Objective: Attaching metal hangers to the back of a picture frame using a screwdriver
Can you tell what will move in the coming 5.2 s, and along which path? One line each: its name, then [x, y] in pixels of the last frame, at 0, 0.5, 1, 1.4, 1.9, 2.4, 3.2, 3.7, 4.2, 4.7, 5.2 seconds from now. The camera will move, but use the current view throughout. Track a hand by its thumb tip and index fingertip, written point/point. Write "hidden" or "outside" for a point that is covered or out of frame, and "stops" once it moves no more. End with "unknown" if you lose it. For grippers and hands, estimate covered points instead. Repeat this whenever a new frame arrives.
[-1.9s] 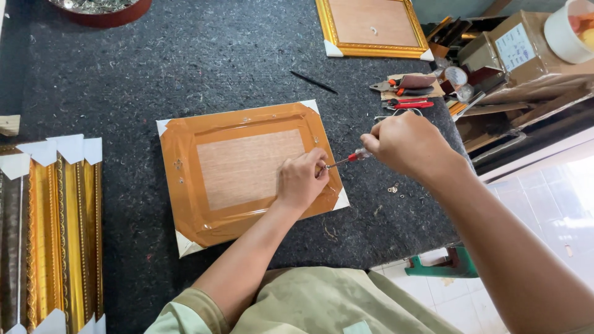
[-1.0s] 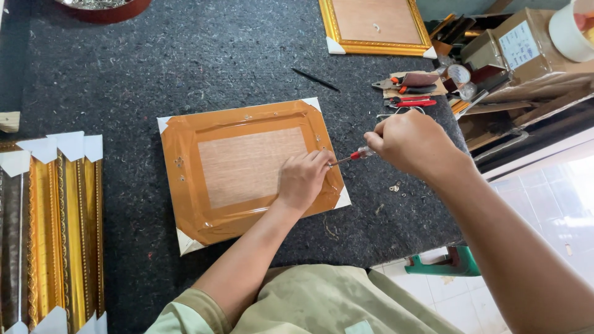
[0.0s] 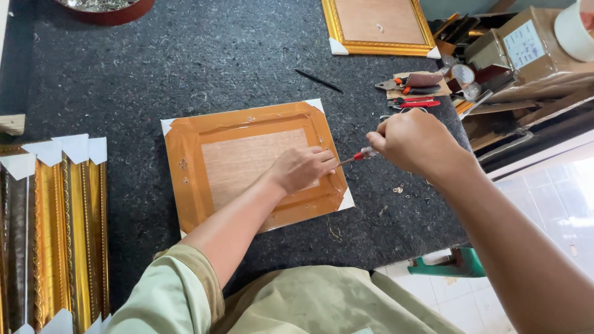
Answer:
right hand: [373, 136]/[378, 147] [374, 135]/[380, 146] [374, 137]/[380, 148] [374, 136]/[382, 149] [363, 143]/[366, 152] [384, 156]/[361, 156] [372, 150]/[372, 156] [385, 150]/[370, 154] [386, 143]/[365, 148] [367, 140]/[397, 145] [369, 133]/[379, 139]

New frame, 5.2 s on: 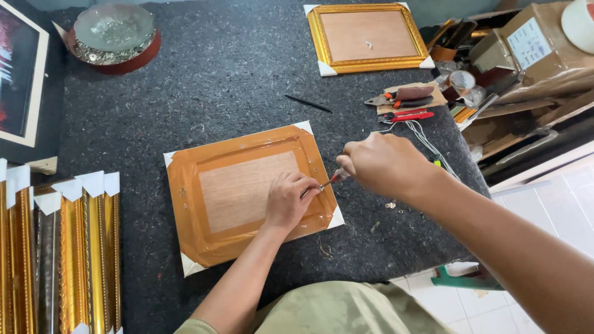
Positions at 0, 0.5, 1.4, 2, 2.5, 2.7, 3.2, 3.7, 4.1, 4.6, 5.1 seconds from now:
right hand: [342, 160]/[356, 163] [344, 175]/[363, 170] [336, 167]/[366, 166] [342, 160]/[368, 165] [341, 155]/[350, 154] [346, 164]/[355, 146] [354, 157]/[383, 162] [357, 172]/[361, 158] [356, 169]/[349, 139] [349, 147]/[384, 164] [353, 174]/[359, 157]

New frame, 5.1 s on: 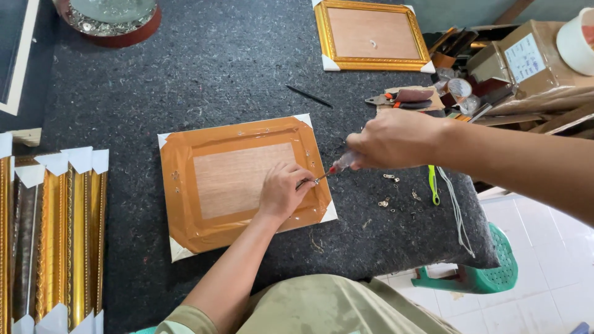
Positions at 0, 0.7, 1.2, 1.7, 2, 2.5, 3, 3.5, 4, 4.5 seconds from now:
right hand: [353, 166]/[360, 150] [354, 166]/[362, 152] [371, 155]/[349, 159] [362, 169]/[340, 150] [350, 164]/[331, 155] [364, 162]/[345, 167] [346, 175]/[343, 150] [344, 145]/[342, 149] [351, 169]/[332, 166] [367, 165]/[346, 176]

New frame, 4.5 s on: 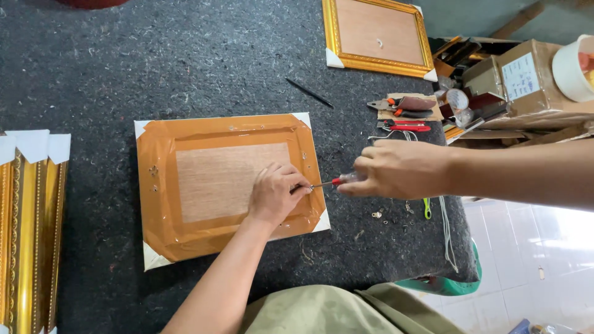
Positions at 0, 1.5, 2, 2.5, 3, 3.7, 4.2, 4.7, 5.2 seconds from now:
left hand: [307, 191]/[306, 187] [310, 194]/[307, 179] [310, 193]/[304, 175] [311, 195]/[306, 177] [308, 191]/[305, 180] [309, 190]/[307, 191] [308, 188]/[308, 186] stops
right hand: [375, 180]/[350, 189] [366, 175]/[344, 173] [345, 178]/[351, 179] [352, 182]/[354, 164] [335, 173]/[335, 175] [356, 181]/[340, 179] [346, 174]/[349, 165] [354, 183]/[342, 178] [350, 179]/[351, 171]

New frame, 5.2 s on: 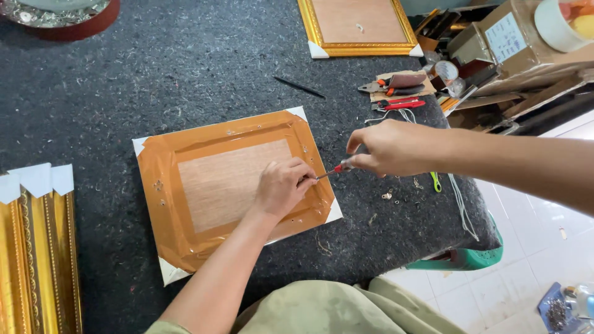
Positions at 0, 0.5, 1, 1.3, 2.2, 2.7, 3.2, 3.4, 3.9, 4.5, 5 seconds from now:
left hand: [313, 182]/[312, 178] [311, 184]/[310, 178] [310, 185]/[310, 180] [311, 186]/[313, 177] [316, 196]/[315, 178] [321, 202]/[319, 176] [323, 196]/[319, 176] [308, 187]/[309, 183] [312, 187]/[312, 183] [330, 235]/[312, 183] [335, 231]/[315, 182]
right hand: [353, 163]/[353, 155] [353, 170]/[353, 170] [361, 166]/[355, 164] [346, 154]/[353, 146] [363, 160]/[363, 152] [352, 160]/[364, 137] [342, 152]/[378, 151] [361, 155]/[352, 143] [349, 143]/[385, 147] [367, 153]/[356, 153] [356, 149]/[366, 130]

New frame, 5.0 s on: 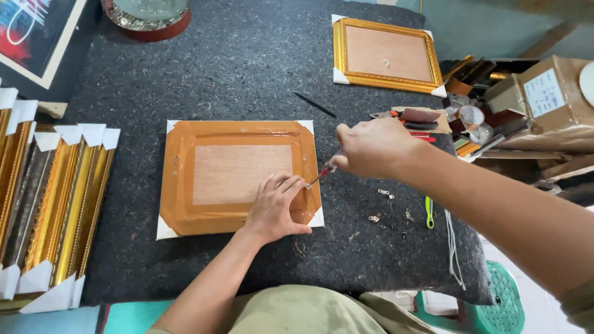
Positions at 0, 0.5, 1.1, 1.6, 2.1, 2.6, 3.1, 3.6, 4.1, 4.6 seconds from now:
left hand: [312, 234]/[304, 186] [309, 233]/[305, 187] [309, 232]/[304, 186] [309, 234]/[308, 187] [304, 235]/[305, 188] [304, 232]/[301, 189] [302, 232]/[299, 189] stops
right hand: [336, 159]/[351, 146] [325, 145]/[335, 151] [338, 167]/[332, 170] [343, 168]/[329, 169] [329, 156]/[355, 166] [334, 152]/[346, 163] [344, 166]/[331, 163] [344, 168]/[325, 157] [334, 149]/[344, 155] [345, 165]/[333, 167]

